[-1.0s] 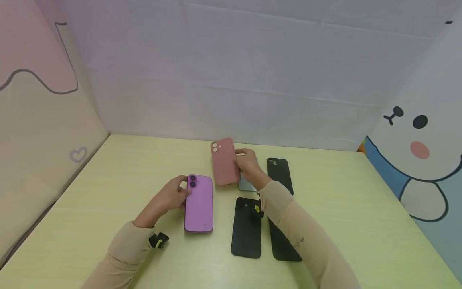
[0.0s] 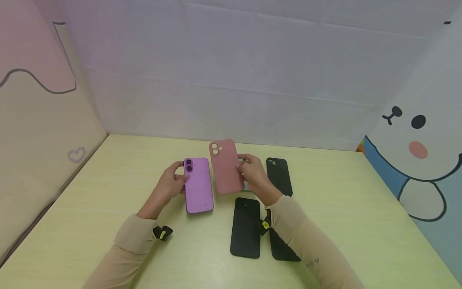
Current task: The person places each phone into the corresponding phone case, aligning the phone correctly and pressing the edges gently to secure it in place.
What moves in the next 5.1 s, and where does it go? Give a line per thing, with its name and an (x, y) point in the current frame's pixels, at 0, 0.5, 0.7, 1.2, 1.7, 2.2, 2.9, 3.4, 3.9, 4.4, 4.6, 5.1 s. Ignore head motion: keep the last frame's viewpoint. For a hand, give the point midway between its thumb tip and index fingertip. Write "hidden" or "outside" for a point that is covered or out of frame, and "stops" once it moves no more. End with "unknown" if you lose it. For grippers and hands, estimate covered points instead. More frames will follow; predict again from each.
purple phone: (199, 185) (201, 179) (202, 178) (203, 177) (204, 177) (204, 179) (202, 181) (201, 181) hidden hidden hidden hidden
pink phone case: (227, 167) (226, 171) (225, 172) (224, 173) (221, 176) (219, 177) (216, 178) stops
left hand: (185, 169) (188, 163) (189, 162) (191, 162) (194, 163) (197, 164) (199, 165) stops
right hand: (236, 160) (235, 163) (235, 164) (233, 166) (230, 169) (228, 170) stops

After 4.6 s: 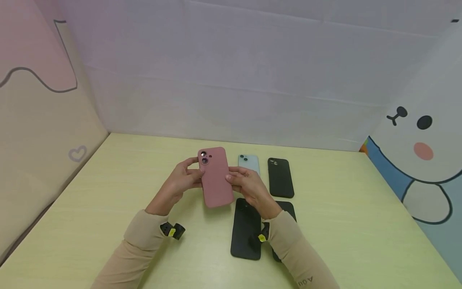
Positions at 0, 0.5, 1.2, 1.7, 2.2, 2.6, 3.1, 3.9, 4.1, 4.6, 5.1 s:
pink phone case: (215, 177) (215, 177) (216, 185) (215, 188) (215, 189) (215, 189) (215, 189) (221, 175) (219, 174) (218, 177) (220, 182)
left hand: (201, 165) (202, 164) (208, 168) (208, 168) (210, 168) (210, 168) (211, 169) (205, 176) stops
right hand: (226, 172) (225, 171) (229, 167) (231, 166) (234, 168) (235, 168) (235, 167) (244, 162) (243, 161) (238, 160) (237, 159)

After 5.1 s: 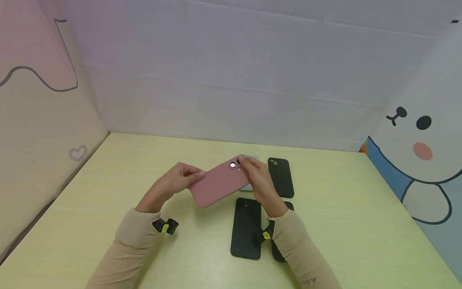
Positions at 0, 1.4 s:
left hand: (205, 176) (198, 166)

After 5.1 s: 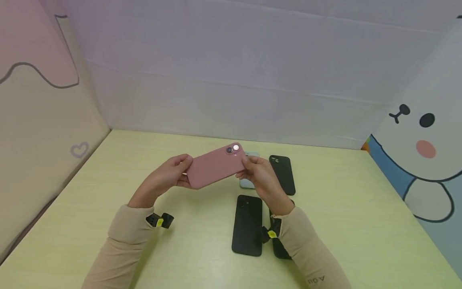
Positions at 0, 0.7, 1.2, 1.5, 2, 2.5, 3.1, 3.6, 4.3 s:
pink phone case: (216, 165) (217, 169) (217, 170) (216, 173) (215, 173) (206, 174) (198, 177) (196, 180) (194, 183)
left hand: (195, 165) (205, 171) (208, 179) (207, 184) (207, 185) (199, 186) (193, 188) (191, 189) (191, 191)
right hand: (240, 159) (236, 159) (234, 160) (232, 162) (231, 163) (242, 160) (250, 159) (250, 161) (249, 166)

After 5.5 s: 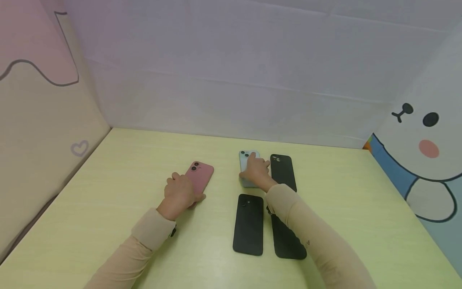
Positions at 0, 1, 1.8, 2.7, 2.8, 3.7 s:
light blue phone: (250, 169) (251, 169) (252, 168) (268, 163) (270, 164) (291, 164)
left hand: (192, 192) (193, 194) (189, 185) (197, 176) (198, 175) (230, 165)
right hand: (245, 165) (251, 164) (260, 162) (276, 159) (278, 159) (301, 159)

